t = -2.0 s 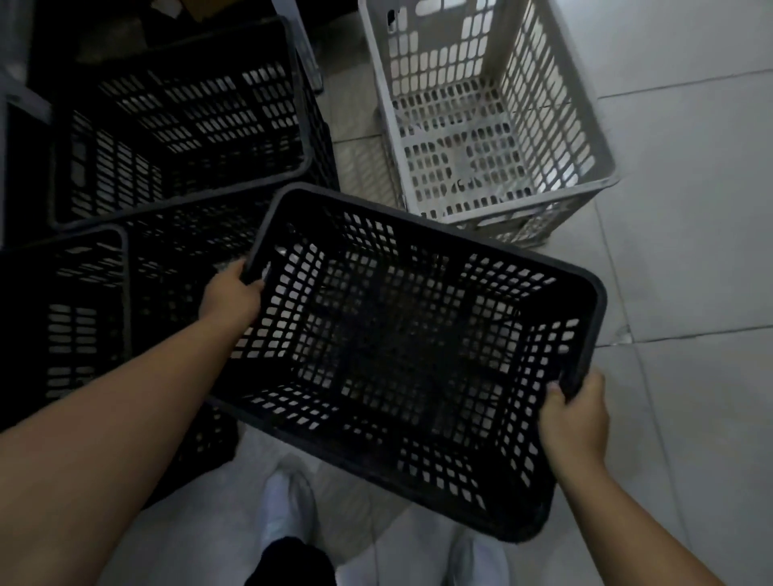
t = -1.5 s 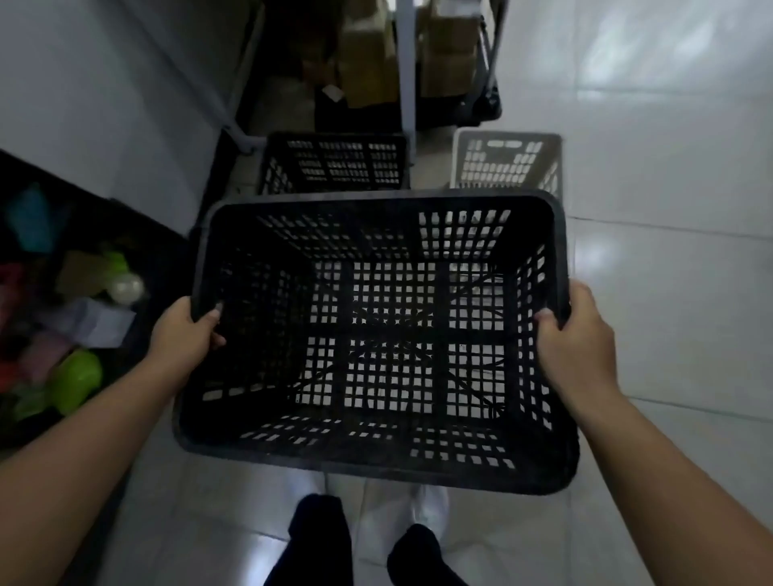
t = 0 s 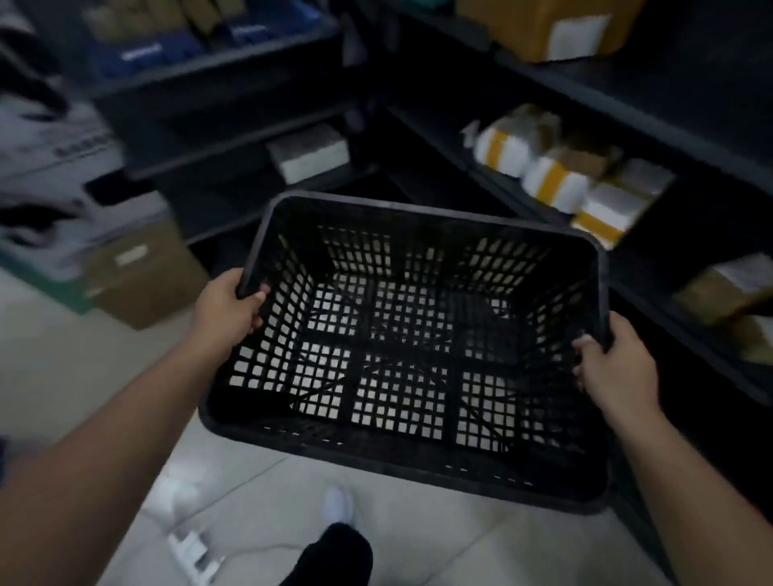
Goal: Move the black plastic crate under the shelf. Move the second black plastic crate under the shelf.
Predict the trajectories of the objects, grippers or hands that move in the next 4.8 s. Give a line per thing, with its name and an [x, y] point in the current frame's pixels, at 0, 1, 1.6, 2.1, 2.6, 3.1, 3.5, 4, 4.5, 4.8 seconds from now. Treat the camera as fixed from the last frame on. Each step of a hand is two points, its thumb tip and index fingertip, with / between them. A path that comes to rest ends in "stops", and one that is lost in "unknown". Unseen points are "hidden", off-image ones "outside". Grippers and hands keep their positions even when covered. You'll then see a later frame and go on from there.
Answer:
black plastic crate: [408, 350] [282, 220] [298, 262] [301, 282] [302, 272] [302, 272] [302, 272] hidden hidden hidden
left hand: [259, 292]/[264, 286] [197, 246]/[199, 239] [246, 280]/[244, 278] [255, 299]/[253, 301] [262, 275]/[245, 272] [276, 177]/[268, 162] [351, 108]/[356, 88] [584, 98]/[625, 66] outside unknown
right hand: [584, 332]/[594, 309] [352, 180]/[356, 173] [344, 239]/[343, 234] [341, 258]/[341, 252] [326, 245]/[331, 235] [328, 165]/[340, 151] [404, 122]/[431, 105] [624, 176]/[703, 171] unknown

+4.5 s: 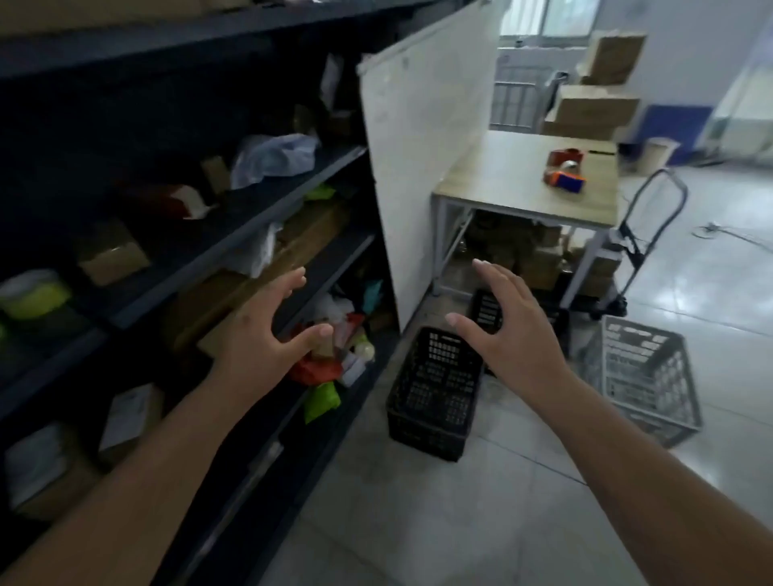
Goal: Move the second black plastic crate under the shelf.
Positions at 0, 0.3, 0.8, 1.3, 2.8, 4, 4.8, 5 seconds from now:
black plastic crate: [513, 326] [513, 326] [513, 326] [513, 326] [526, 319] [528, 212] [367, 502] outside
left hand: [328, 327]/[308, 271] [410, 253]/[404, 215] [521, 217]/[509, 199] [539, 207]/[524, 201] [475, 306]/[473, 304] [438, 232]/[438, 213] outside unknown
right hand: [450, 312]/[475, 259] [528, 275]/[563, 240] [639, 254]/[668, 241] [629, 243]/[647, 237] [580, 330]/[583, 328] [579, 180]/[575, 173] [340, 325]/[316, 311] [220, 445]/[190, 441]

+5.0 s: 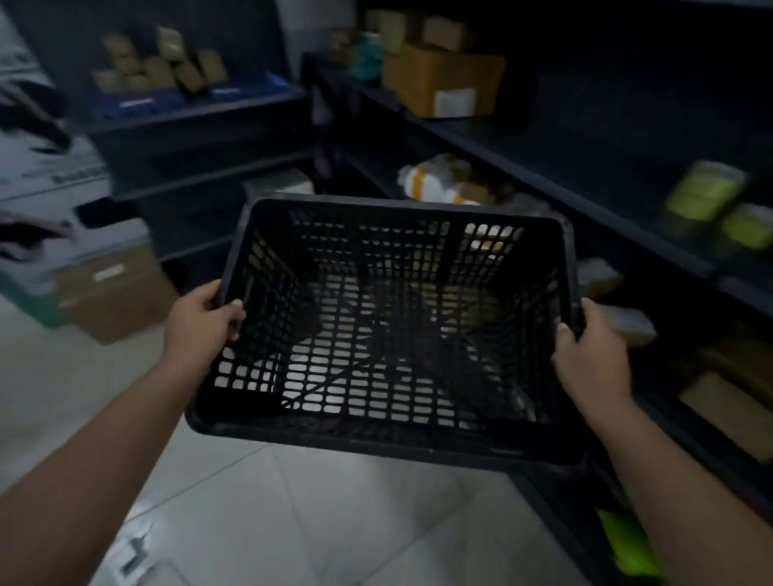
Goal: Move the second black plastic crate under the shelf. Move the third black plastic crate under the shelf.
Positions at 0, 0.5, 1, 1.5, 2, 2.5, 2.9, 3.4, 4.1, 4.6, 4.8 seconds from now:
black plastic crate: [393, 336] [252, 264] [245, 241] [249, 265] [253, 289] [257, 294] [261, 297] [268, 296] [268, 296] hidden hidden
left hand: [237, 305]/[241, 288] [109, 265]/[108, 252] [141, 228]/[142, 220] [177, 254]/[176, 242] [189, 274]/[189, 264] [192, 276]/[192, 268] [194, 277]/[194, 272] [206, 259]/[195, 250] [297, 150]/[303, 138] [422, 166]/[448, 151] [480, 218]/[511, 202]
right hand: [564, 320]/[571, 305] [339, 206]/[350, 193] [305, 183]/[311, 176] [289, 213]/[293, 209] [290, 240]/[292, 239] [291, 243]/[291, 241] [294, 242]/[294, 240] [278, 229]/[285, 220] [331, 164]/[350, 158] [443, 221]/[478, 221] [490, 292]/[537, 312]

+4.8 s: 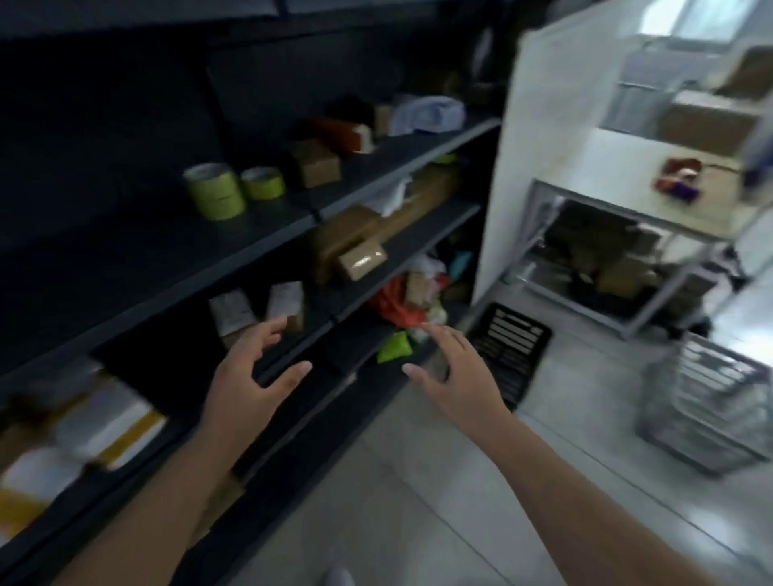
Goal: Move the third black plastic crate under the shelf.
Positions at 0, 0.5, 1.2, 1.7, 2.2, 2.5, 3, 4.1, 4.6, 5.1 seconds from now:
black plastic crate: [505, 353] [505, 353] [505, 353] [505, 353] [505, 353] [505, 353] [506, 357] [545, 316] [588, 359] [616, 572]
left hand: [304, 368]/[291, 321] [489, 277]/[478, 255] [563, 260]/[547, 246] [540, 246]/[522, 241] [519, 309]/[503, 309] [503, 339]/[488, 341] [475, 389]/[466, 392] [518, 374]/[506, 372] [645, 513]/[632, 501] outside
right hand: [404, 364]/[420, 322] [604, 315]/[635, 294] [685, 265]/[694, 250] [623, 233]/[625, 222] [568, 268]/[566, 263] [548, 299]/[546, 292] [532, 323]/[526, 316] [541, 265]/[542, 263] [518, 271]/[506, 273] [439, 409]/[421, 414]

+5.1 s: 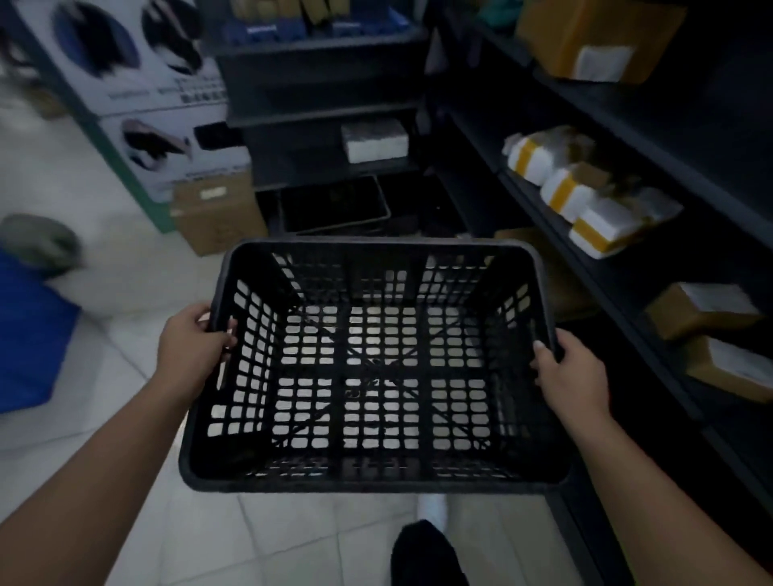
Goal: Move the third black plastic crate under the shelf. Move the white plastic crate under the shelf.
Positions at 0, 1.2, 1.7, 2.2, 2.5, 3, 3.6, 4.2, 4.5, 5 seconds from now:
black plastic crate: [377, 366] [318, 127] [325, 141] [325, 151] [326, 150] [316, 115] [316, 115] hidden hidden hidden
left hand: [229, 346]/[233, 310] [239, 140]/[237, 128] [260, 153]/[260, 144] [265, 164]/[267, 149] [267, 161]/[268, 149] [285, 118]/[276, 106] [353, 71]/[362, 58] [463, 201]/[509, 193] [484, 363]/[546, 370] outside
right hand: [539, 340]/[540, 333] [387, 107]/[392, 110] [380, 124]/[386, 128] [379, 137]/[384, 140] [378, 138]/[384, 141] [365, 99]/[377, 91] [403, 91]/[429, 82] [428, 296]/[465, 332] [359, 539]/outside outside

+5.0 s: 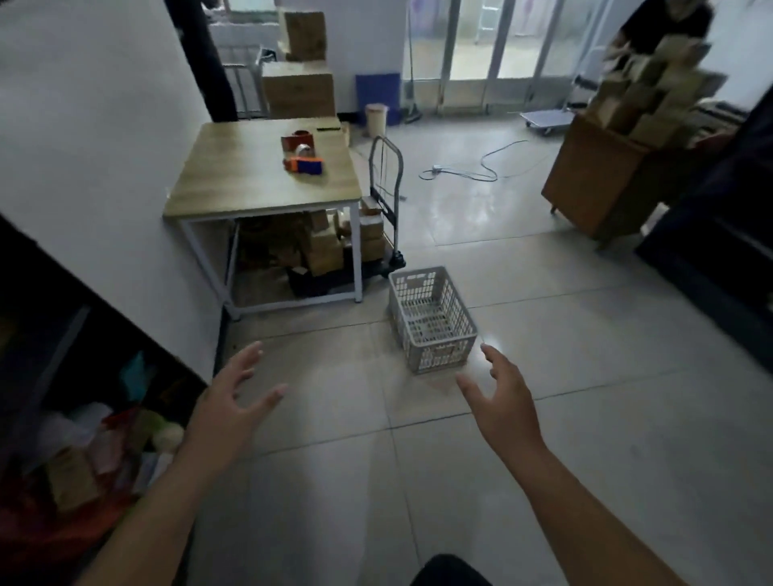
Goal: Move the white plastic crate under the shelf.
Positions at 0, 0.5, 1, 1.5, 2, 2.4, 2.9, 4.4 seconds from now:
white plastic crate: [431, 319] [431, 319] [431, 319] [431, 319] [430, 317] [449, 291] [451, 222] outside
left hand: [281, 390]/[264, 344] [370, 222]/[361, 205] [415, 205]/[415, 195] [427, 257]/[426, 251] [416, 277]/[416, 275] [411, 259]/[413, 256] [386, 207]/[387, 203] outside
right hand: [459, 375]/[481, 346] [478, 273]/[495, 265] [473, 248]/[489, 251] [459, 300]/[474, 308] [457, 339]/[463, 344] [496, 303]/[500, 305] [518, 207]/[524, 206] [83, 578]/outside

